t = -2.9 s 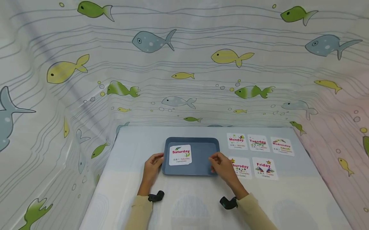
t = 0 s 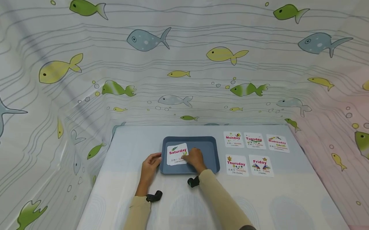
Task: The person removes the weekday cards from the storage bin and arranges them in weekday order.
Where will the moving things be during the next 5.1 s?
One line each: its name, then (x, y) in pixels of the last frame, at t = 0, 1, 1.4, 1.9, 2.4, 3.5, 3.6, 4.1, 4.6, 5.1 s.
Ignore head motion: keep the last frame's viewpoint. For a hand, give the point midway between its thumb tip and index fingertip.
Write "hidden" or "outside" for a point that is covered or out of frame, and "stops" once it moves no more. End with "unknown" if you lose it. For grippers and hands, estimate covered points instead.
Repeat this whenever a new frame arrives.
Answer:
white Saturday card: (178, 153) (178, 152) (183, 149) (187, 148) (190, 149) (225, 154) (229, 154) (247, 160) (267, 162) (276, 163)
right hand: (182, 159) (184, 157) (187, 155) (190, 151) (195, 148) (232, 153) (236, 153) (255, 159) (276, 163) (286, 164)

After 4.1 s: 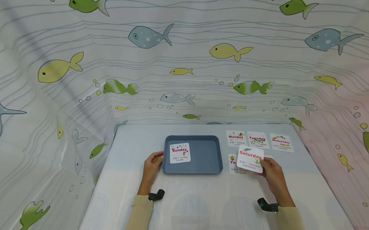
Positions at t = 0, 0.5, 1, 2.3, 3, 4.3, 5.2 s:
white Saturday card: (250, 159) (270, 162) (280, 163) (291, 166) stops
right hand: (258, 158) (280, 163) (290, 164) (303, 165) (302, 166) (299, 169) (298, 168)

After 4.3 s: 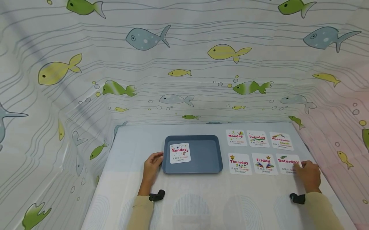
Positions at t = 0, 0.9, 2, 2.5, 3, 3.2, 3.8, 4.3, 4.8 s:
right hand: (299, 167) (299, 167) (303, 169) (300, 167) (285, 160) (278, 158) (254, 154) (236, 152) (217, 151)

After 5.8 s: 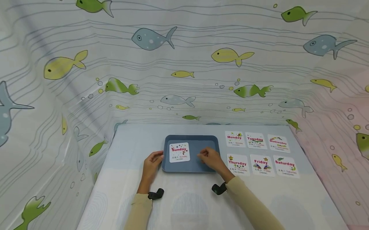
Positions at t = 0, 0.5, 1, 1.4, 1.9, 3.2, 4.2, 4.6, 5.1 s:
right hand: (196, 155) (190, 155) (185, 153) (183, 150) stops

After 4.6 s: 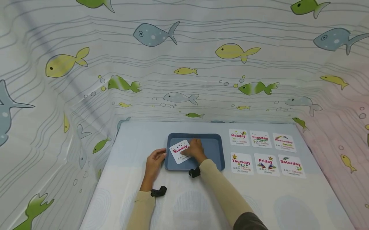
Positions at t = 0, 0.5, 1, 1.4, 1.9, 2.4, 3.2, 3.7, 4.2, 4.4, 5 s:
white Sunday card: (181, 151) (181, 152) (185, 153) (187, 153) (190, 149) (202, 146) (226, 158) (235, 172) (244, 181) (245, 184) (248, 191)
right hand: (183, 148) (183, 150) (186, 148) (189, 149) (194, 146) (207, 145) (234, 157) (243, 170) (252, 181) (253, 184) (254, 191)

